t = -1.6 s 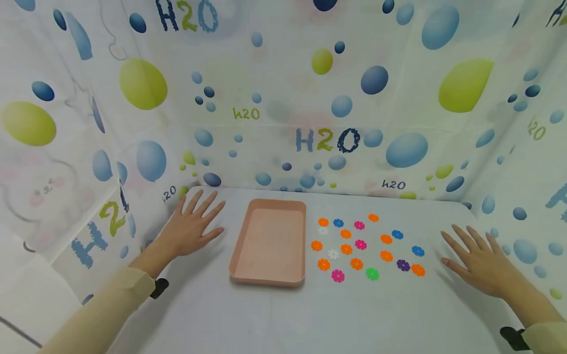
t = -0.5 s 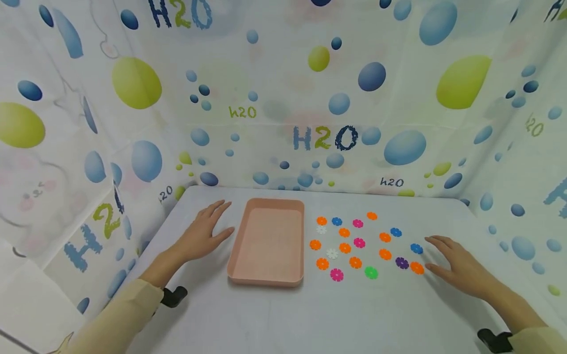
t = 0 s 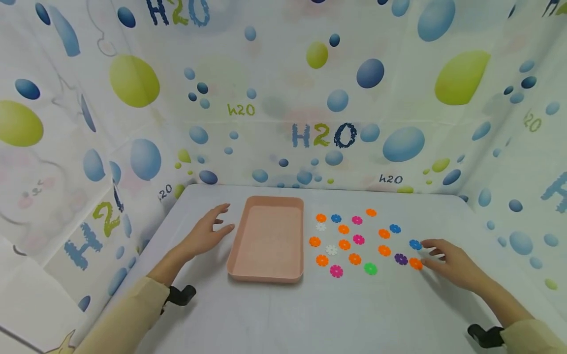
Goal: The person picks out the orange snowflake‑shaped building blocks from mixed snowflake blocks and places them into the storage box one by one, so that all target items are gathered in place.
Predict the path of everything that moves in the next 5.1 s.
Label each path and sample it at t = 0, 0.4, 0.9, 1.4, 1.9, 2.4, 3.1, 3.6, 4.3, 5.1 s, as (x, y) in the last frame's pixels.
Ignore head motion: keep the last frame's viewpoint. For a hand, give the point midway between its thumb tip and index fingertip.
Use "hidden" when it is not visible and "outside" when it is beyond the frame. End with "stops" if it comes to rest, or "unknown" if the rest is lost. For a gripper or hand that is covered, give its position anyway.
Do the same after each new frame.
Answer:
orange snowflake block: (415, 264) (415, 264) (415, 264) (416, 262) (418, 264) (409, 255) (385, 244) (363, 241) (334, 238) (299, 246)
left hand: (225, 215) (227, 219) (230, 225) (232, 230) (233, 232) stops
right hand: (412, 253) (412, 258) (410, 262) (410, 263) (413, 261) (404, 253) (379, 243) (359, 241) (330, 238) (294, 245)

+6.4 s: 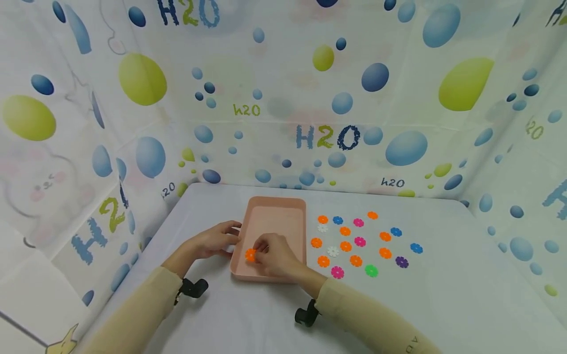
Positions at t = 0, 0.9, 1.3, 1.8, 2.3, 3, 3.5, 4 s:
right hand: (248, 253) (248, 255) (251, 251) (268, 251) (298, 249) (351, 218) (368, 213) (370, 215)

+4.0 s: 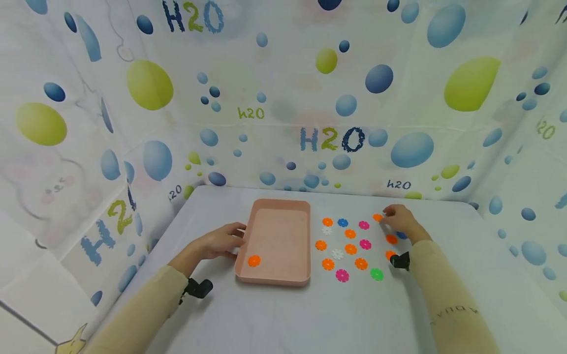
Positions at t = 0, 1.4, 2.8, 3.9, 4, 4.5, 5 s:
orange snowflake block: (377, 217) (375, 216) (337, 225) (294, 240) (291, 242) (277, 251) (271, 255)
right hand: (375, 217) (371, 214) (333, 223) (290, 239) (287, 240) (274, 248) (267, 252)

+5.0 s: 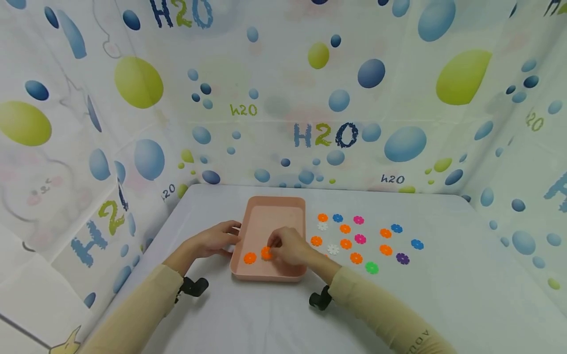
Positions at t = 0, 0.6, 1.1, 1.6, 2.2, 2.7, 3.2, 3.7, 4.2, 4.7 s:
right hand: (263, 250) (260, 251) (267, 248) (287, 246) (332, 233) (356, 234) (375, 241) (379, 249) stops

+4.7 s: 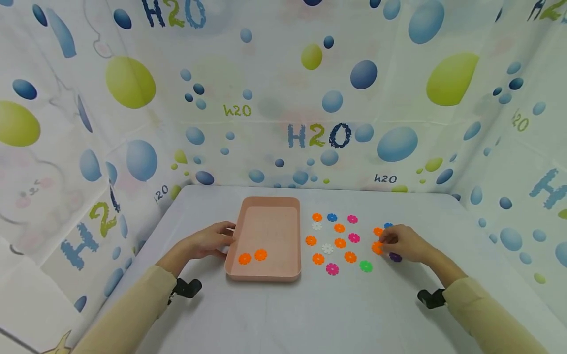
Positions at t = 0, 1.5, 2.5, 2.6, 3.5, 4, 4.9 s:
orange snowflake block: (377, 248) (290, 245) (273, 251) stops
right hand: (372, 247) (285, 244) (267, 249) (268, 250) (275, 245) (309, 240) (368, 221)

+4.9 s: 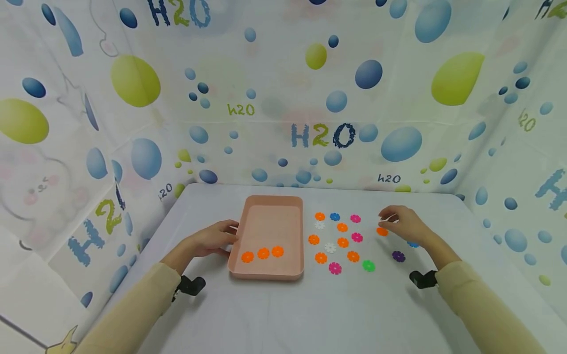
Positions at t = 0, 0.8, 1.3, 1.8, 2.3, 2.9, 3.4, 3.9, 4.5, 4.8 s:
orange snowflake block: (382, 231) (382, 231) (382, 231) (375, 230) (348, 224) (310, 226) (278, 230) (257, 237) (251, 240) (249, 242)
right hand: (372, 221) (378, 232) (379, 232) (371, 229) (345, 223) (308, 226) (274, 229) (253, 236) (247, 239) (246, 240)

